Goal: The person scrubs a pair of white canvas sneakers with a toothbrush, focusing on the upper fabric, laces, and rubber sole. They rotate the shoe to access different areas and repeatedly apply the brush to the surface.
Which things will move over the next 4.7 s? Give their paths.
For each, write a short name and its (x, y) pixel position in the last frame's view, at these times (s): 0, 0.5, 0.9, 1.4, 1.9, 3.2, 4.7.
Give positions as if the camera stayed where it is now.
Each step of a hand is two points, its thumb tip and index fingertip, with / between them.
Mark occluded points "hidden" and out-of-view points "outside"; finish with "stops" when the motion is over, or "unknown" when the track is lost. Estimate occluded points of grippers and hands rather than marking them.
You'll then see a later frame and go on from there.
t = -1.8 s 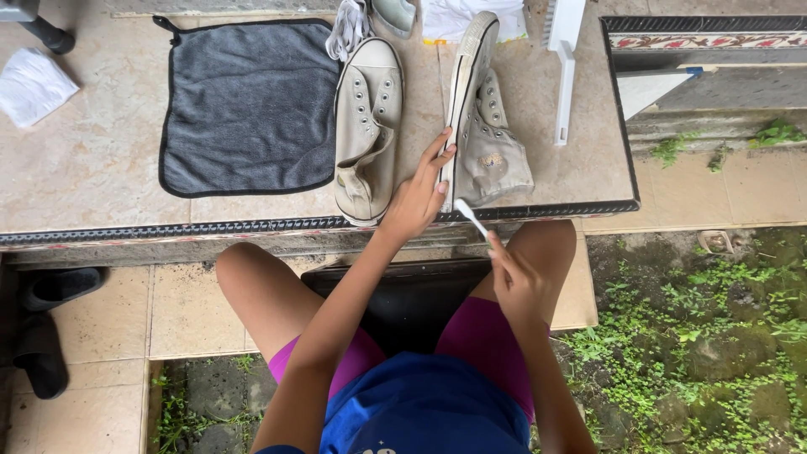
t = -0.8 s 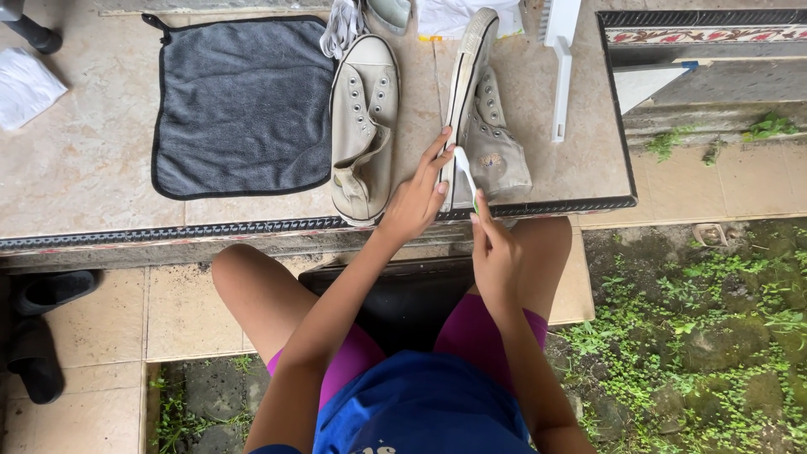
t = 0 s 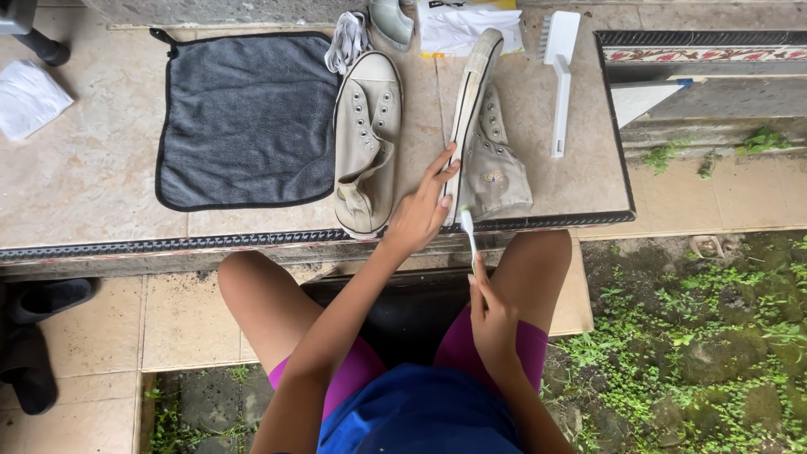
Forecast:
white and green toothbrush: (475, 252) (468, 249) (476, 263) (471, 201) (478, 204) (489, 249) (474, 231)
off-white high-top canvas sneaker: (483, 139) (483, 140) (484, 141) (482, 138) (482, 141) (481, 138) (468, 131)
left hand: (449, 197)/(463, 161) (447, 197)/(462, 162) (446, 198)/(460, 163) (445, 195)/(458, 161) (446, 196)/(460, 161) (441, 195)/(455, 162) (443, 187)/(435, 162)
right hand: (474, 285)/(479, 259) (469, 281)/(475, 253) (480, 288)/(483, 263) (474, 232)/(479, 206) (482, 234)/(486, 207) (491, 281)/(495, 248) (484, 264)/(481, 234)

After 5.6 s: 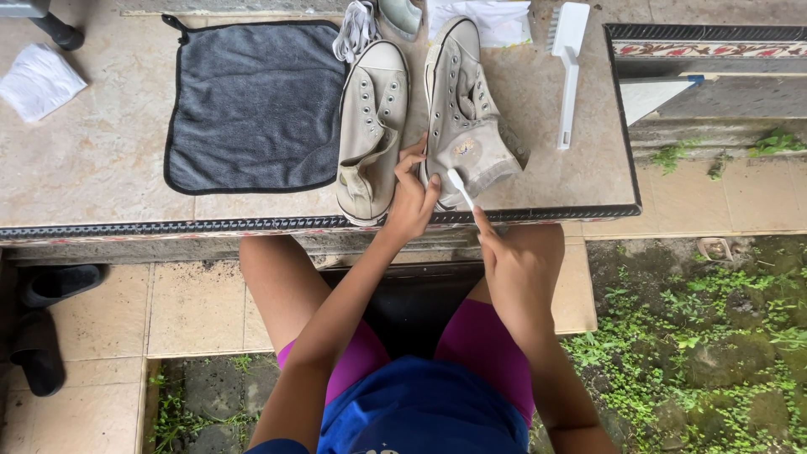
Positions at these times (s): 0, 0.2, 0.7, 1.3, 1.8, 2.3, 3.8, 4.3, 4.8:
white and green toothbrush: (474, 208) (459, 193) (466, 207) (468, 199) (460, 188) (459, 183) (480, 201) (487, 204) (487, 206)
right hand: (485, 241)/(474, 214) (468, 225)/(457, 197) (482, 240)/(467, 207) (481, 231)/(468, 206) (469, 218)/(460, 189) (471, 214)/(460, 185) (496, 233)/(481, 213) (504, 234)/(487, 213) (501, 234)/(489, 205)

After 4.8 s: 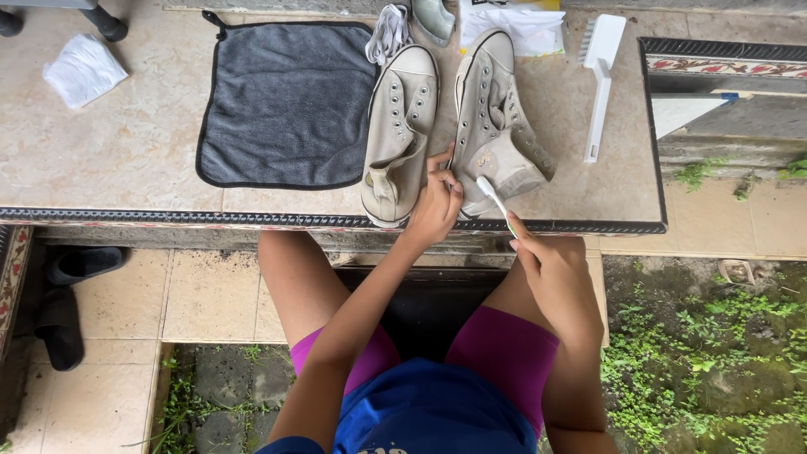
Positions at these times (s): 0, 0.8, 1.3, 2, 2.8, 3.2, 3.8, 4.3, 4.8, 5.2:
white and green toothbrush: (507, 216) (480, 208) (526, 218) (526, 123) (589, 63) (592, 42) (603, 31) (589, 44) (632, 20) (604, 17)
left hand: (457, 184)/(452, 183) (443, 176)/(444, 177) (452, 183)/(446, 176) (512, 214)/(471, 172) (499, 212)/(468, 147) (503, 199)/(456, 137) (497, 198)/(450, 141) (482, 189)/(432, 132) (493, 191)/(444, 125) (489, 186)/(443, 129)
right hand: (519, 245)/(508, 214) (487, 236)/(479, 204) (534, 251)/(532, 226) (508, 158)/(536, 150) (527, 106)/(562, 127) (519, 96)/(560, 106) (539, 102)/(577, 101) (535, 134)/(582, 111) (556, 79)/(611, 73) (541, 81)/(592, 70)

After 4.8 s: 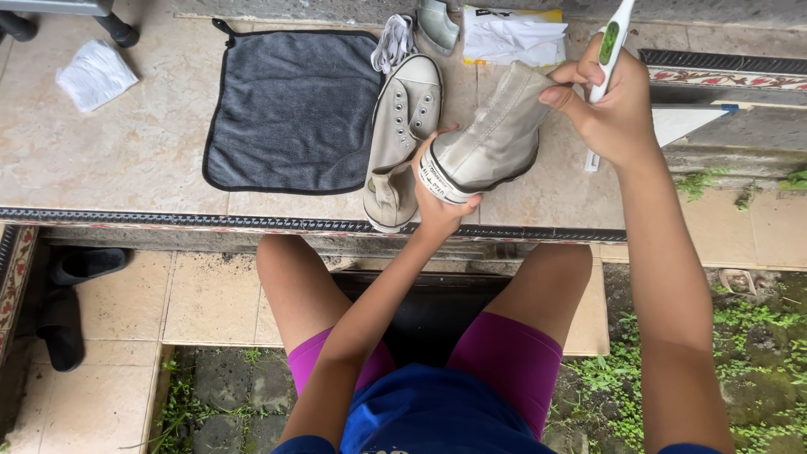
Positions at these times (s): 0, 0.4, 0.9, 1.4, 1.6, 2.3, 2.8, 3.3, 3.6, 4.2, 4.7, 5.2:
white and green toothbrush: (614, 35) (588, 32) (532, 92) (558, 69) (565, 78) (550, 117) (564, 114) (577, 118) (563, 113) (534, 117) (514, 28) (464, 26)
off-white high-top canvas sneaker: (485, 139) (489, 140) (493, 152) (491, 145) (502, 147) (506, 156) stops
left hand: (480, 199)/(434, 133) (477, 194)/(434, 137) (504, 206)/(449, 164) (499, 205)/(452, 161) (502, 234)/(460, 173) (486, 172)/(491, 170) (514, 154)/(492, 165) (524, 177)/(478, 175) (501, 172)/(473, 181) (497, 160)/(489, 173) (507, 160)/(485, 173) (500, 161)/(491, 176)
right hand: (543, 91)/(594, 86) (528, 93)/(577, 84) (509, 162)/(544, 152) (516, 145)/(548, 134) (520, 157)/(550, 143) (511, 187)/(538, 172) (527, 171)/(555, 166) (519, 171)/(551, 167) (514, 172)/(545, 166) (510, 170)/(540, 165) (526, 46)/(525, 43) (471, 34)/(466, 31)

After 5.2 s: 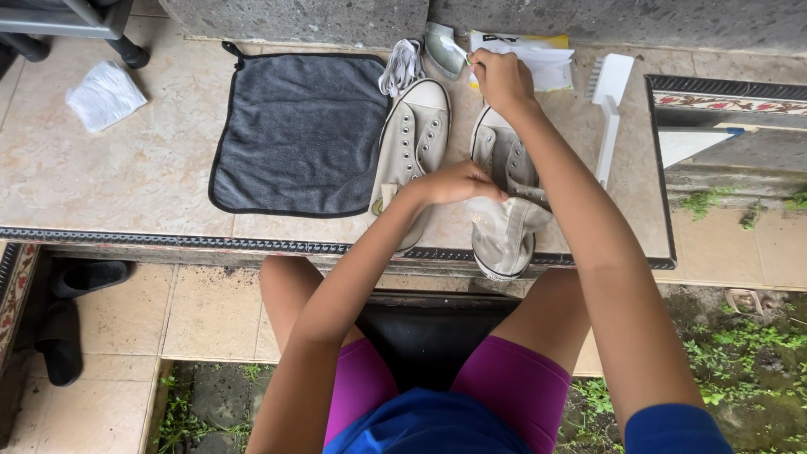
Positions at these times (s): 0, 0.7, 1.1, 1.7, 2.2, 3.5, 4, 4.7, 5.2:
white and green toothbrush: (469, 58) (449, 59) (450, 58) (465, 47) (473, 51) (479, 61) (553, 134) (538, 238) (537, 236)
left hand: (505, 196)/(496, 209) (507, 196)/(504, 209) (508, 199)/(496, 213) (507, 201)/(493, 215) (506, 201)/(492, 215) (513, 200)/(479, 209) (501, 202)/(492, 218) (507, 194)/(511, 212) (506, 194)/(507, 213)
right hand: (477, 65)/(472, 63) (458, 67)/(451, 70) (458, 69)/(454, 68) (468, 52)/(465, 55) (481, 56)/(477, 62) (480, 64)/(476, 61) (564, 168)/(563, 144) (545, 258)/(547, 255) (539, 255)/(545, 253)

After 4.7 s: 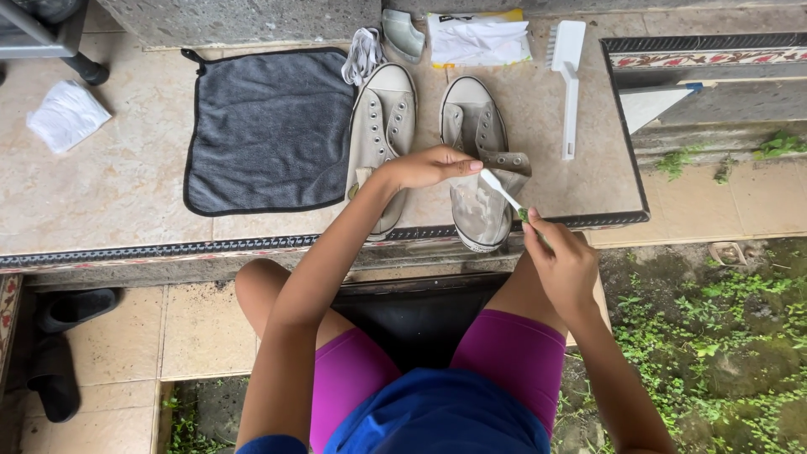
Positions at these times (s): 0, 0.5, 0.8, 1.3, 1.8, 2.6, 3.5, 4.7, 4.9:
white and green toothbrush: (517, 208) (516, 206) (515, 237) (506, 246) (505, 252) (493, 229) (500, 252) (500, 244) (498, 219)
left hand: (482, 167)/(488, 185) (480, 167)/(484, 186) (476, 167)/(480, 184) (468, 168)/(468, 184) (467, 168)/(468, 184) (465, 164)/(457, 185) (468, 166)/(459, 187) (468, 166)/(455, 188) (468, 164)/(451, 186)
right hand: (527, 227)/(528, 223) (520, 224)/(525, 222) (520, 259)/(523, 255) (509, 269)/(512, 260) (507, 278)/(512, 267) (496, 250)/(501, 240) (502, 274)/(509, 265) (502, 266)/(506, 259) (502, 240)/(504, 232)

